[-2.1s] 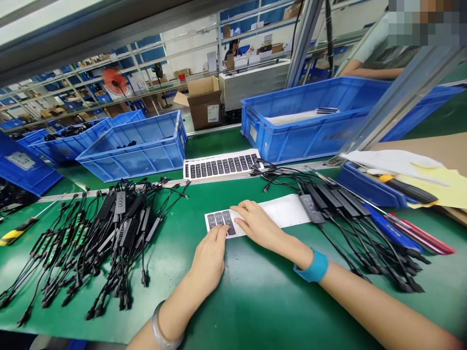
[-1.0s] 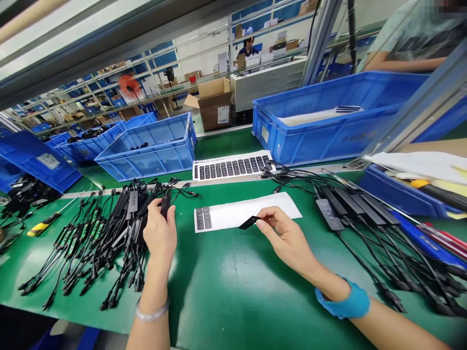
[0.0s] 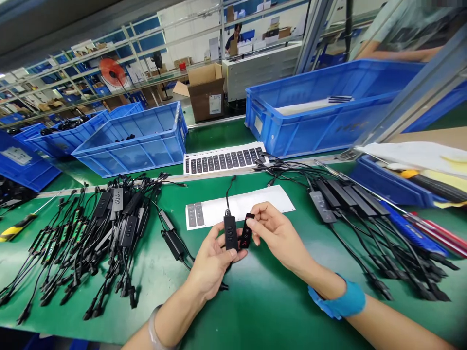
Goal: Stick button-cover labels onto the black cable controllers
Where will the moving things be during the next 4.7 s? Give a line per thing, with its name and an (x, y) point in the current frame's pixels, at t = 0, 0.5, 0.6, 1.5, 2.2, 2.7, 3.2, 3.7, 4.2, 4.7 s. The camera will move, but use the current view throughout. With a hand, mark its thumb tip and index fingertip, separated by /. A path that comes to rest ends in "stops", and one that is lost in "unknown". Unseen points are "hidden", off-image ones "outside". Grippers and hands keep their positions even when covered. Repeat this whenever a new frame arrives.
black button-cover label: (247, 231) (241, 238) (241, 239) (240, 238) (241, 239) (242, 238) (245, 230) (241, 238) (274, 226) (309, 213)
black cable controller: (231, 232) (239, 237) (239, 238) (239, 237) (240, 238) (241, 237) (244, 233) (241, 240) (274, 227) (309, 213)
left hand: (245, 251)/(234, 223) (255, 259)/(242, 227) (255, 259)/(242, 226) (253, 257)/(241, 226) (252, 254)/(243, 227) (251, 253)/(240, 227) (258, 251)/(255, 247) (246, 238)/(249, 243) (183, 243)/(181, 248) (186, 228)/(199, 226)
right hand: (247, 218)/(252, 219) (240, 227)/(243, 225) (240, 227)/(242, 225) (239, 228)/(242, 225) (239, 229)/(241, 225) (240, 227)/(244, 221) (232, 240)/(232, 225) (236, 230)/(229, 215) (300, 196)/(295, 191) (200, 207)/(198, 208)

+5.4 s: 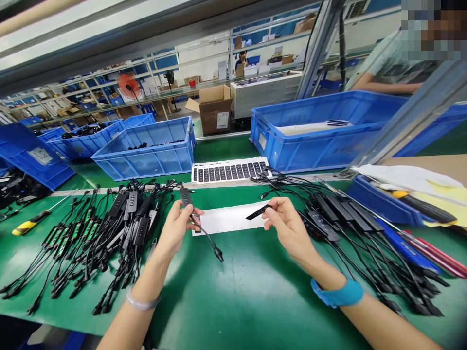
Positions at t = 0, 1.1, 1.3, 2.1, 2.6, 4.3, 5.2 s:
black button-cover label: (257, 213) (247, 242) (247, 242) (247, 242) (247, 243) hidden (310, 222)
black cable controller: (187, 199) (245, 243) (245, 243) (246, 243) (246, 244) hidden (309, 222)
left hand: (193, 204)/(193, 205) (260, 264)/(254, 237) (260, 264)/(254, 237) (259, 258)/(255, 237) (261, 257)/(256, 238) (234, 246)/(234, 226) unknown
right hand: (266, 209)/(267, 208) (246, 232)/(245, 228) (246, 232)/(245, 229) (245, 233)/(244, 229) (245, 233)/(243, 228) (293, 199)/(289, 181) (201, 211)/(203, 213)

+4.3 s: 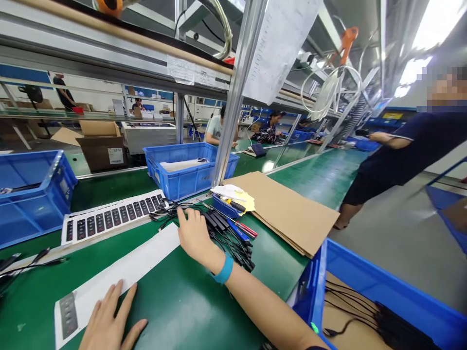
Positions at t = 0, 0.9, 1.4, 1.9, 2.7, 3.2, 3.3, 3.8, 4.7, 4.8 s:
black button-cover label: (69, 315) (52, 314) (134, 270) (152, 256) (140, 308) (141, 307) (141, 308) stops
black cable controller: hidden hidden hidden (104, 287) (138, 308) (139, 307) (139, 308) (141, 307) stops
right hand: (180, 228)/(175, 213) (58, 303)/(61, 305) (144, 261)/(146, 262) (156, 250)/(162, 246) (136, 293)/(142, 287) (135, 293)/(142, 289) (135, 293)/(142, 288) (137, 294)/(143, 289) (141, 296)/(148, 272) (138, 310)/(143, 273)

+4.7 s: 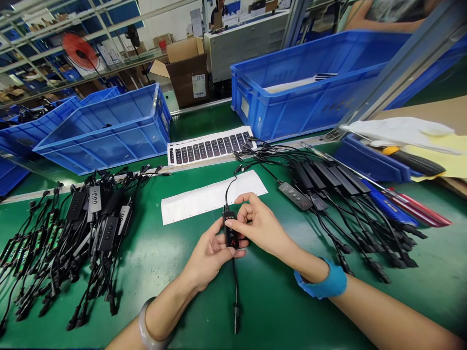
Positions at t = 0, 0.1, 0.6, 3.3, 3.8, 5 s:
full sheet of black labels: hidden hidden hidden (176, 120) (224, 257) (220, 247)
left hand: (243, 248)/(235, 216) (244, 250)/(236, 216) (245, 242)/(246, 241) (181, 215)/(190, 199) (194, 274)/(196, 280) (221, 253)/(216, 250)
right hand: (228, 222)/(234, 205) (225, 231)/(228, 203) (223, 224)/(226, 215) (194, 135)/(195, 141) (219, 273)/(222, 280) (241, 258)/(240, 264)

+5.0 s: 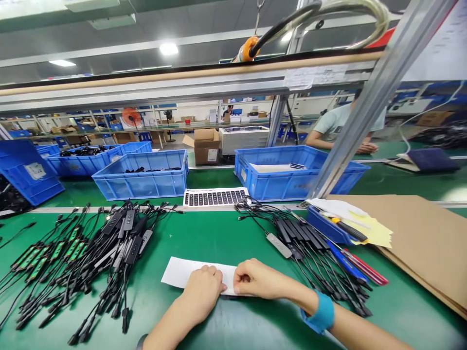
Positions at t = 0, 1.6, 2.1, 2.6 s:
full sheet of black labels: (223, 278) (234, 278) (221, 275) (217, 273)
left hand: (223, 284)/(219, 283) (221, 289)/(218, 288) (204, 296)/(200, 290) (196, 283)/(191, 282)

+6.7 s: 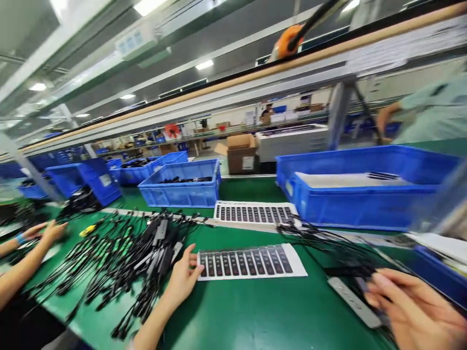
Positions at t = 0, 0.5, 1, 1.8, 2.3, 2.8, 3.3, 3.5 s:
black button-cover label: (359, 272) (285, 286) (272, 261) (273, 293) (272, 296) stops
black cable controller: hidden (161, 230) (190, 247) (268, 292) (270, 295) stops
left hand: (198, 262)/(196, 247) (171, 243)/(168, 240) unknown
right hand: (366, 274)/(366, 274) (299, 284)/(300, 282) (282, 263)/(285, 260) (272, 278)/(278, 281) (270, 280)/(277, 282) (271, 279)/(277, 283) (270, 282)/(275, 283) (270, 283)/(275, 284)

